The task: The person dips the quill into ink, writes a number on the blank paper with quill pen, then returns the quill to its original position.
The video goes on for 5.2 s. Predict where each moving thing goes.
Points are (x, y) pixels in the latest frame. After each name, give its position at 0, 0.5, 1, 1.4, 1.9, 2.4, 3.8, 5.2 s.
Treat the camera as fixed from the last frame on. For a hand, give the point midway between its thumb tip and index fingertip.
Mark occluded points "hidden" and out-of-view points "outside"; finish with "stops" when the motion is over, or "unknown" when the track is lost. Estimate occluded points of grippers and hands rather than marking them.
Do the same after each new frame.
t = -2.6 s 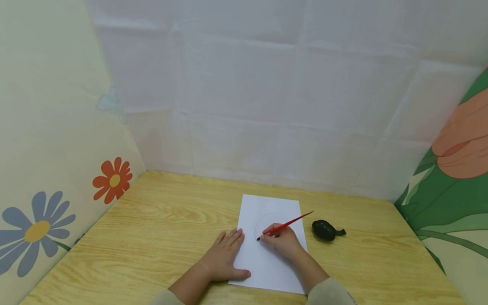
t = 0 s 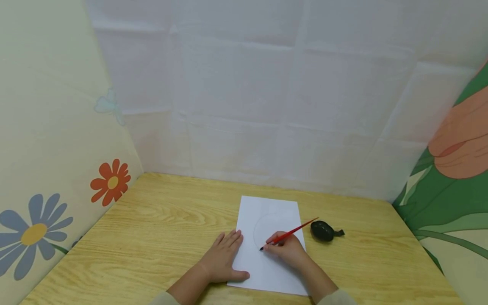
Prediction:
red feather quill pen: (289, 233) (291, 235) (293, 236) (294, 236) (296, 236) (297, 236) (303, 235) (306, 232)
right hand: (256, 246) (258, 247) (260, 248) (261, 249) (264, 250) (265, 250) (271, 249) (273, 244)

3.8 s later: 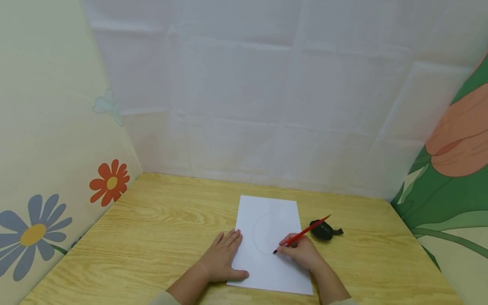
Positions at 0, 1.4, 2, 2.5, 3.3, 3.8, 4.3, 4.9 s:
red feather quill pen: (302, 234) (305, 230) (306, 229) (305, 227) (304, 223) (304, 222) (303, 221) (301, 218)
right hand: (270, 248) (273, 243) (273, 240) (273, 238) (273, 234) (272, 232) (272, 230) (270, 228)

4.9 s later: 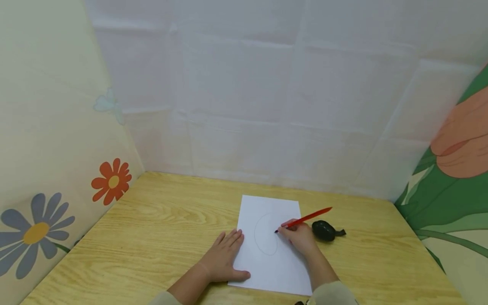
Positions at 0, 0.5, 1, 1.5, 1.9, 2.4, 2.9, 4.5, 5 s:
red feather quill pen: (303, 219) (302, 217) (300, 216) (298, 214) (296, 214) (294, 213) (292, 212) (286, 211) (285, 211)
right hand: (272, 229) (271, 227) (269, 226) (267, 224) (266, 223) (264, 222) (262, 222) (256, 221) (255, 221)

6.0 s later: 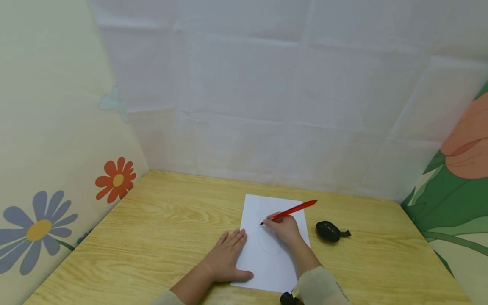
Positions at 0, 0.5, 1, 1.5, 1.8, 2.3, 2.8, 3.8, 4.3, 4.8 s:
red feather quill pen: (290, 211) (294, 212) (304, 213) (315, 215) (323, 216) (334, 219) (346, 221) (371, 238) (372, 240) (370, 246)
right hand: (257, 220) (261, 218) (270, 218) (281, 219) (288, 219) (297, 221) (307, 221) (329, 226) (332, 227) unknown

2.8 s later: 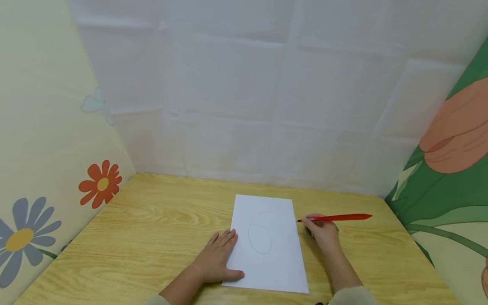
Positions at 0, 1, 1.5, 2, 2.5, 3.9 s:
red feather quill pen: (334, 218) (357, 233) (358, 235) (357, 241) (355, 246) (335, 260)
right hand: (297, 219) (318, 223) (321, 223) unknown

